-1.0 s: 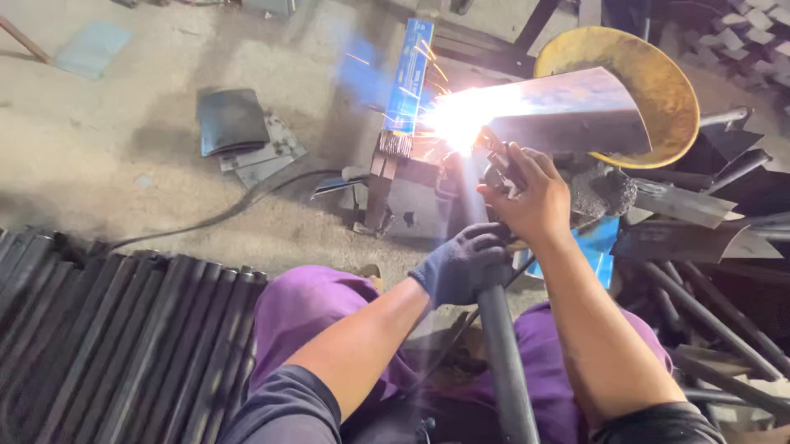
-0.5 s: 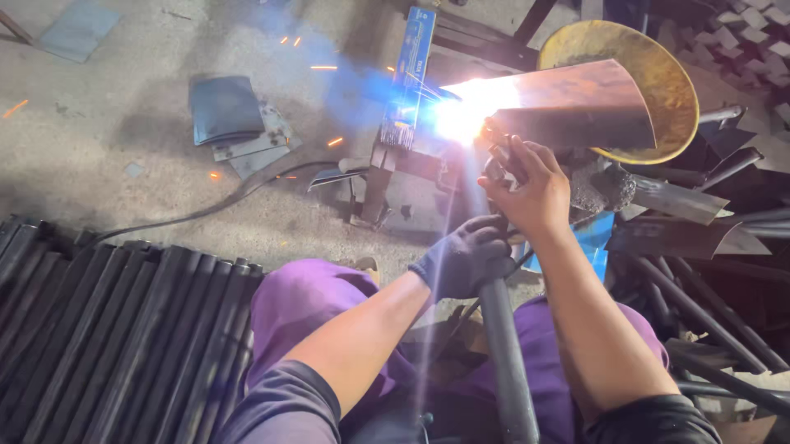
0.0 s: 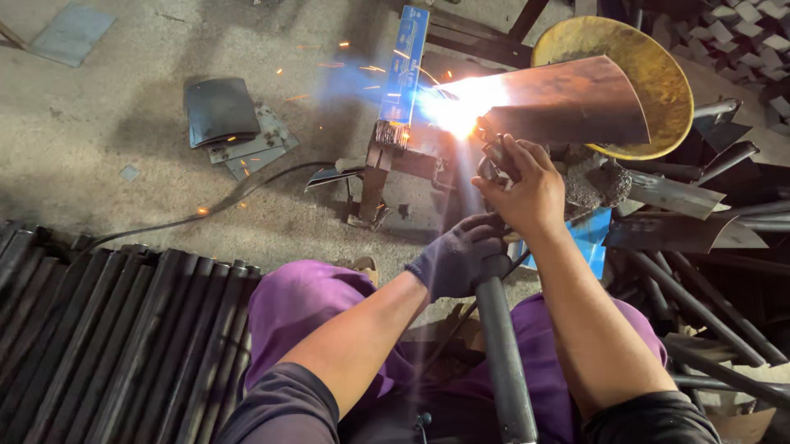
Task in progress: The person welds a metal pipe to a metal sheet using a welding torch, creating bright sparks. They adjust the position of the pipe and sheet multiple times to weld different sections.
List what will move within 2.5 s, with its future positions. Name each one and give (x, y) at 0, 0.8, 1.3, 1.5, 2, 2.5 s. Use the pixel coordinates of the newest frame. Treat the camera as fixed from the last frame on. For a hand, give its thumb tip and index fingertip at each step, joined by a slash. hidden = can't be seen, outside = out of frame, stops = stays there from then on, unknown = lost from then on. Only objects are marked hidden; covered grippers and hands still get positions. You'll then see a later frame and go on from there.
dark metal pipe: (490, 291) (486, 289) (490, 290) (491, 290) (477, 214) (439, 32)
curved metal sheet: (558, 104) (554, 102) (561, 101) (564, 97) (535, 52) (559, 52)
welding torch with electrode: (501, 157) (502, 152) (503, 157) (505, 153) (687, 253) hidden
left hand: (493, 277)/(501, 265) (495, 265)/(494, 263) (494, 269)/(506, 259) (491, 271)/(506, 258) (498, 190)/(498, 171) (485, 45)/(468, 29)
right hand: (477, 181)/(508, 136) (481, 178)/(515, 134) (480, 182)/(511, 138) (482, 180)/(513, 136) (736, 255)/(690, 237) unknown

